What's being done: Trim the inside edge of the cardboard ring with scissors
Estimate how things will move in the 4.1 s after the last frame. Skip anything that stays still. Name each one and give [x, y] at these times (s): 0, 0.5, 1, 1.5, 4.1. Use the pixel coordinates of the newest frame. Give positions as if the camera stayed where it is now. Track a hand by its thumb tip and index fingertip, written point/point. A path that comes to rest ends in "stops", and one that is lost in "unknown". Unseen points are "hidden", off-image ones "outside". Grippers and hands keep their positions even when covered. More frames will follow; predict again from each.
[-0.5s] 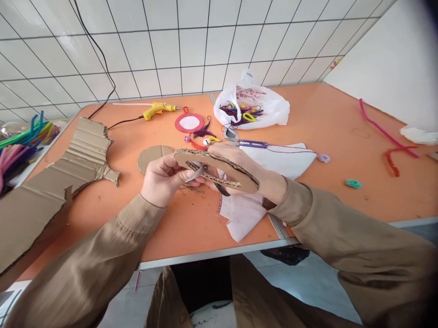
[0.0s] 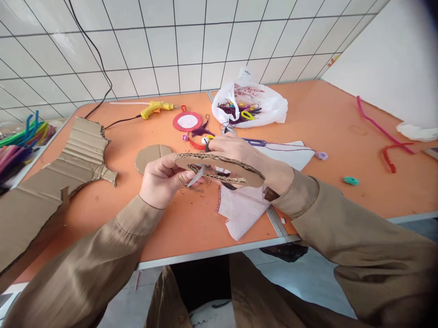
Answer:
cardboard ring: [219, 169] [215, 169] [212, 165] stops
left hand: [203, 172]/[198, 169] [202, 172]/[195, 167] [199, 168]/[193, 163] [198, 168]/[186, 163] [197, 164]/[187, 160]
right hand: [205, 171]/[199, 165] [198, 173]/[196, 165] [200, 170]/[206, 172] [200, 176]/[203, 171] [195, 171]/[197, 167]

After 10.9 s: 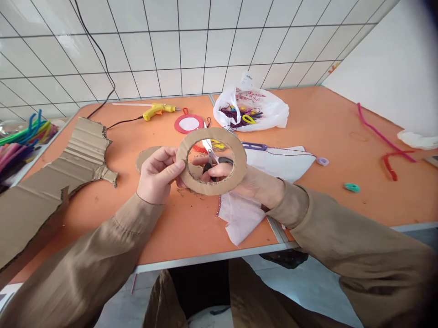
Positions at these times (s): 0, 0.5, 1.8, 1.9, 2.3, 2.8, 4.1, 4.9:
cardboard ring: [211, 161] [186, 150] [191, 138] [186, 136] [194, 140] [190, 141] [151, 161] [147, 151]
black-handled scissors: [210, 153] [226, 147] [230, 149] [232, 147] [220, 181] [206, 162] [209, 158] [218, 144]
left hand: [189, 160]/[183, 156] [173, 146]/[173, 143] [194, 165]/[188, 165] [190, 162]/[186, 161] [193, 163]/[176, 165] [178, 153]/[168, 158] [152, 159]/[144, 160] [154, 147]/[149, 144]
right hand: [207, 172]/[198, 168] [208, 163]/[207, 155] [207, 165]/[208, 157] [209, 164]/[208, 160] [193, 184]/[192, 177] [205, 171]/[198, 164] [208, 175]/[208, 155] unknown

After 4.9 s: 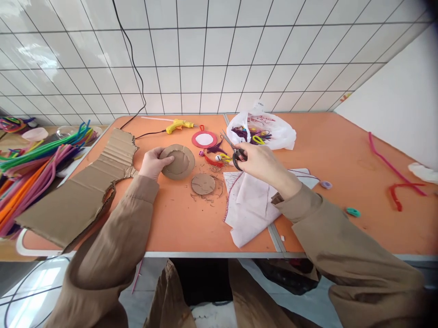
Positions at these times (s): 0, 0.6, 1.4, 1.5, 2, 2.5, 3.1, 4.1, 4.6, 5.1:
black-handled scissors: [230, 158] [236, 150] [240, 148] [240, 148] [241, 151] [241, 150] [241, 150] [242, 145] [241, 152] [242, 150]
left hand: [177, 157]/[171, 153] [181, 160]/[174, 157] [168, 155]/[167, 150] [192, 168]/[193, 167] [251, 248]/[246, 247] [255, 241]/[245, 239] [210, 197]/[213, 177] [257, 251]/[247, 214] [246, 219]/[243, 225] [257, 238]/[245, 233]

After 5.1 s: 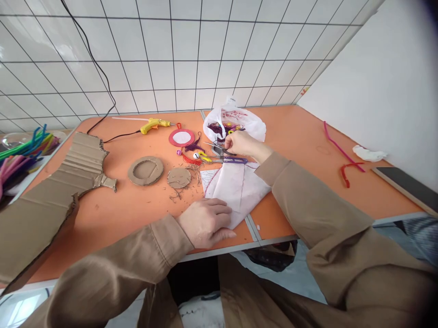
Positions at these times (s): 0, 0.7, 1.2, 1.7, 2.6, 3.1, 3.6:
white patterned cloth: [235, 191] [234, 195] [235, 196] [231, 192] [268, 173] [267, 135] [267, 111]
left hand: [236, 233]/[226, 228] [217, 200]/[221, 208] [213, 187]/[215, 192] [207, 178]/[200, 183] [206, 177]/[206, 189] [207, 183]/[211, 190] [227, 235]/[235, 206]
right hand: [227, 153]/[226, 151] [231, 165]/[225, 162] [244, 157]/[232, 158] [244, 152]/[235, 151] [304, 111]/[308, 124] unknown

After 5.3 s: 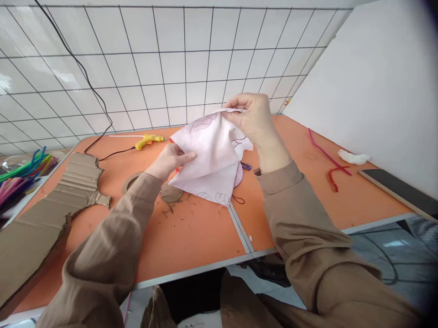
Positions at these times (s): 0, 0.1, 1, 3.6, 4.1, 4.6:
cardboard ring: [132, 183] [132, 183] [142, 185] [157, 172] [172, 170] [195, 167]
large cardboard disc: [133, 184] [133, 184] [143, 185] [157, 174] [157, 179] [158, 185]
white patterned cloth: [211, 157] [210, 155] [227, 154] [234, 140] [231, 145] [230, 143]
right hand: [220, 113]/[223, 111] [223, 112]/[226, 111] [240, 107]/[243, 113] [277, 77]/[273, 77] [258, 86]/[259, 92] [257, 88]/[254, 90]

